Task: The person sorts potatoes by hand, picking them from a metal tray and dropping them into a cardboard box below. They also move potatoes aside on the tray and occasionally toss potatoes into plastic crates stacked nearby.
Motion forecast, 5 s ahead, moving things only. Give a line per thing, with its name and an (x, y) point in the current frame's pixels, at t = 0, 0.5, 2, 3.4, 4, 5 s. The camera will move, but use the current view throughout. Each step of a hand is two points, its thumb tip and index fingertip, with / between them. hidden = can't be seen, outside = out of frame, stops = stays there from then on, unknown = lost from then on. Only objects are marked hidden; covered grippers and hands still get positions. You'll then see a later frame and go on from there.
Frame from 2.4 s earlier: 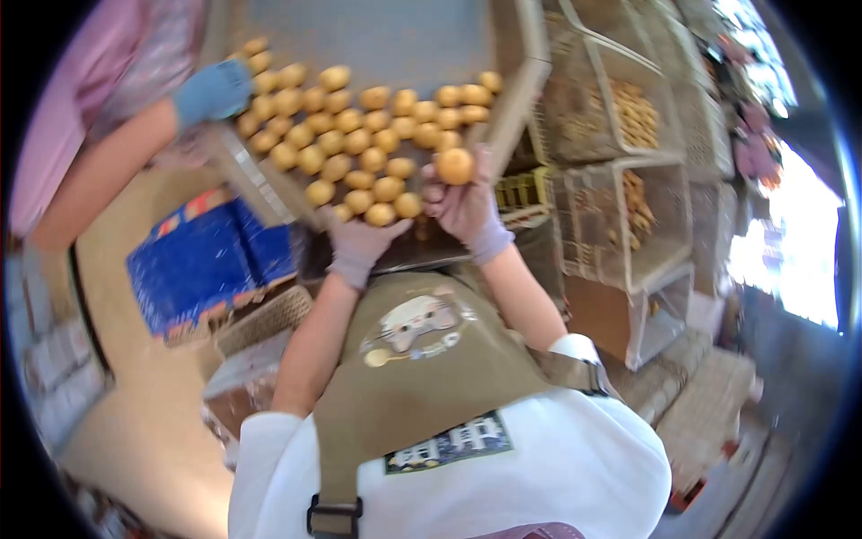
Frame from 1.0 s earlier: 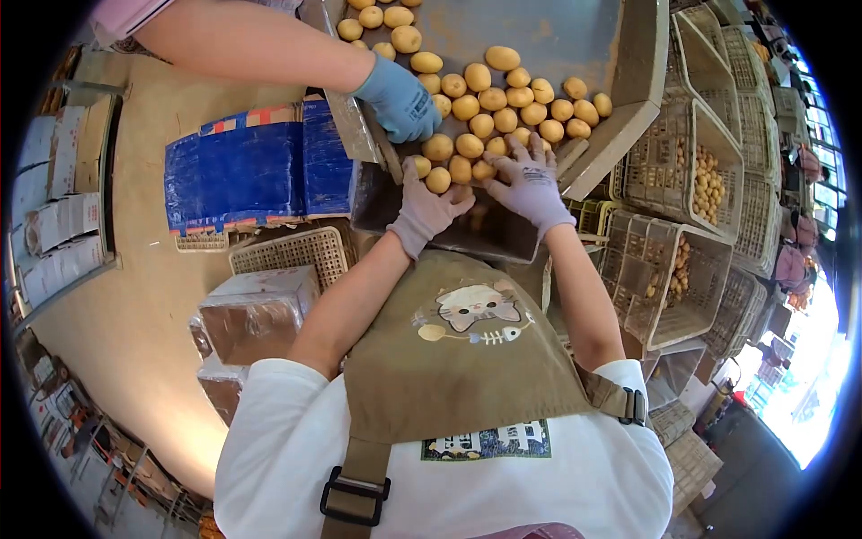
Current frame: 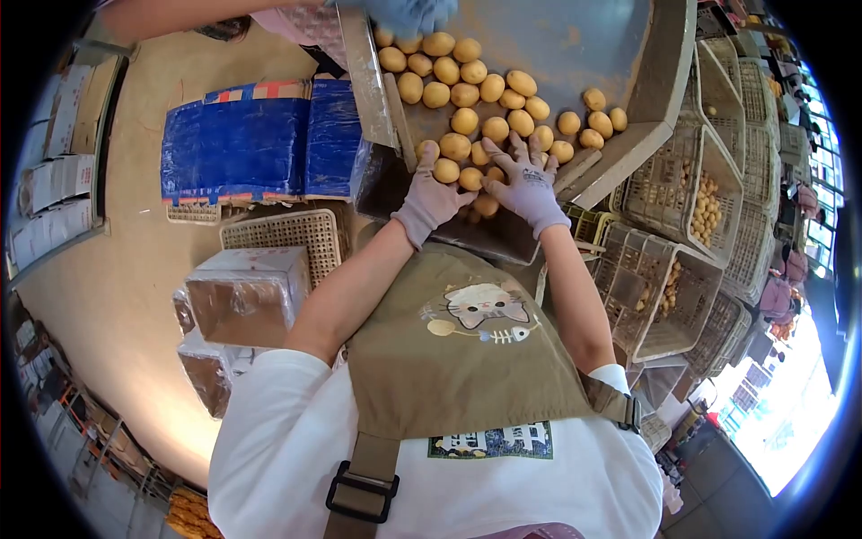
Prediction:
yellow potato: hidden hidden (557, 159) (601, 224) hidden hidden
left hand: (427, 146)/(460, 147) (435, 147)/(465, 150) (436, 142)/(476, 145) (426, 140)/(470, 146) (454, 153)/(474, 152) (427, 148)/(460, 146)
right hand: (485, 181)/(488, 142) (471, 163)/(467, 134) (536, 180)/(544, 156) (591, 230)/(601, 212) (487, 154)/(483, 135) (499, 188)/(498, 148)

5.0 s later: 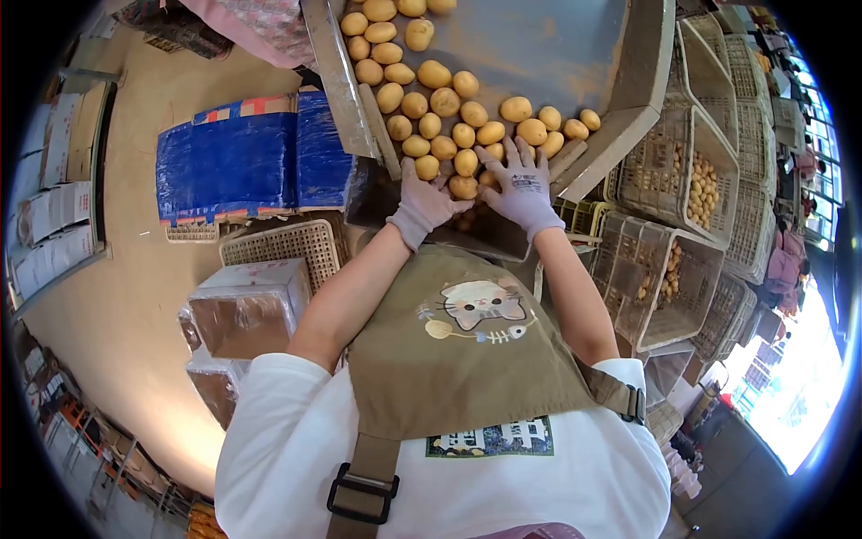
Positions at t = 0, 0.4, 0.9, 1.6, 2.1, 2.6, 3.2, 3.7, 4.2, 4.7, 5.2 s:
oval yellow potato: hidden hidden hidden hidden hidden (453, 71) (506, 142) (545, 209) hidden hidden hidden
small yellow potato: (427, 167) (428, 168) (442, 190) hidden hidden hidden hidden hidden hidden hidden hidden
left hand: (410, 154)/(443, 149) (411, 156)/(445, 152) (429, 162)/(445, 160) (402, 152)/(440, 161) (402, 154)/(439, 163) (400, 154)/(442, 156) (413, 151)/(461, 149) (401, 158)/(444, 154) (409, 162)/(449, 157) (424, 168)/(434, 166) (404, 153)/(443, 149)
right hand: (484, 188)/(480, 148) (484, 188)/(481, 150) (473, 169)/(467, 139) (423, 92)/(417, 74) (424, 79)/(423, 55) (449, 86)/(456, 59) (549, 200)/(559, 178) (528, 220)/(537, 201) (497, 197)/(501, 169) (487, 171)/(490, 152) (482, 182)/(482, 160)

